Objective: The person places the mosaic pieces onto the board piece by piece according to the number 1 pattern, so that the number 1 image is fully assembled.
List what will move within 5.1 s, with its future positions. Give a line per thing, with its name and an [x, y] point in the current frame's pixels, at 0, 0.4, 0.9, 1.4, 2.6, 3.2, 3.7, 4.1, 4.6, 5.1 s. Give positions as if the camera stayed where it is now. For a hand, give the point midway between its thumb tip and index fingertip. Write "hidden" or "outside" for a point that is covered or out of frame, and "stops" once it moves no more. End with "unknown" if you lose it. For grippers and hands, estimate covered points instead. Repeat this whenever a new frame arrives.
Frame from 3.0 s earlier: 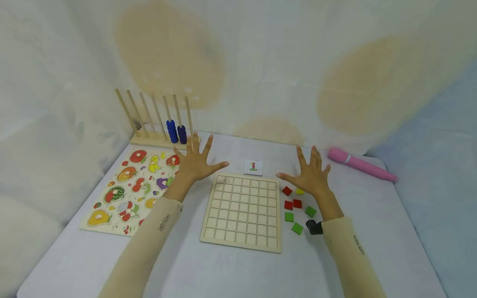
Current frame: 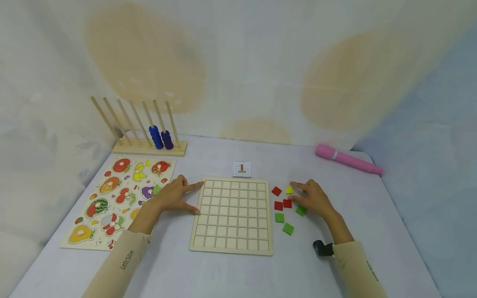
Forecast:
yellow mosaic tile: [289, 190] [289, 190] [289, 192] [280, 192] [241, 189] [232, 191] [227, 192] stops
right hand: [291, 191] [293, 193] [292, 193] [283, 193] [244, 191] [235, 193] [230, 193] stops

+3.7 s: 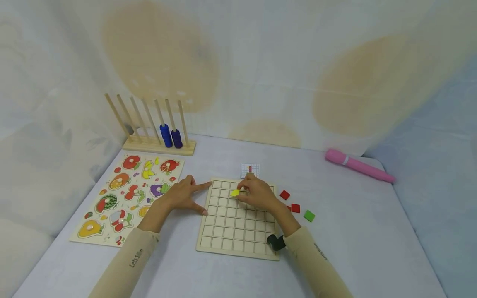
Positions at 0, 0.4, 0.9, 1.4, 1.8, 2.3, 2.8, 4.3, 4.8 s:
right hand: [238, 194] [236, 195] [236, 195] [236, 195] [236, 195] [242, 193] [257, 191] [286, 196] [289, 197]

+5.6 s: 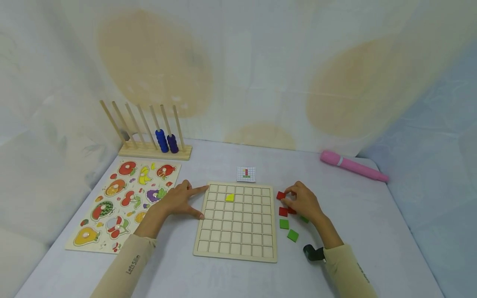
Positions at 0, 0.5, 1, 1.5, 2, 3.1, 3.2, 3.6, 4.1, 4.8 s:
red square mosaic tile: [281, 196] [275, 194] [264, 194] [252, 195] [240, 197] stops
right hand: [285, 197] [278, 197] [267, 196] [254, 197] [243, 198] [242, 199] [243, 199] [258, 198] [279, 203] [283, 212]

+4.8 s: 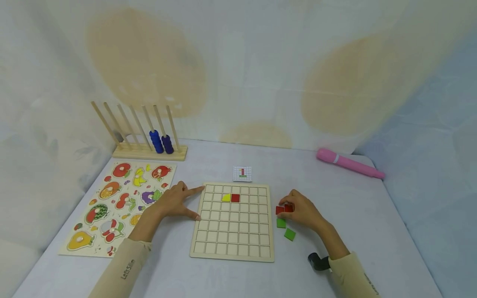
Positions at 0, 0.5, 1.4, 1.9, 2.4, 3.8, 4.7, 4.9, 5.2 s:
red square mosaic tile: [280, 210] [281, 210] [276, 206] [268, 205] [261, 205] [239, 204] [234, 206] stops
right hand: [280, 211] [281, 213] [275, 208] [267, 208] [260, 207] [238, 207] stops

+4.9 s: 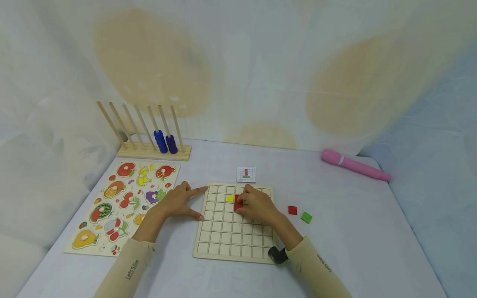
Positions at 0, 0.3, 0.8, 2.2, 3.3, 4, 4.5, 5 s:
red square mosaic tile: [292, 210] [292, 210] [292, 210] hidden [293, 209] [290, 207] [279, 207] [265, 209]
right hand: [238, 208] [239, 209] [240, 210] [279, 202] [291, 212] [289, 209] [276, 210] [264, 211]

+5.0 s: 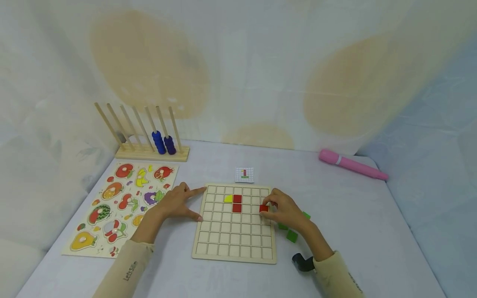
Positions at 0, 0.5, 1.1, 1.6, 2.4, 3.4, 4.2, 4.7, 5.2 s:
red square mosaic tile: [264, 209] [254, 212] [239, 214] [236, 216] stops
green square mosaic tile: [306, 216] [306, 216] [306, 216] [306, 216] [306, 216] [306, 216] [305, 217] [299, 216] [277, 214]
right hand: [262, 211] [252, 214] [238, 218] [235, 219] [253, 213] [290, 214] [304, 218] [299, 217] [276, 216]

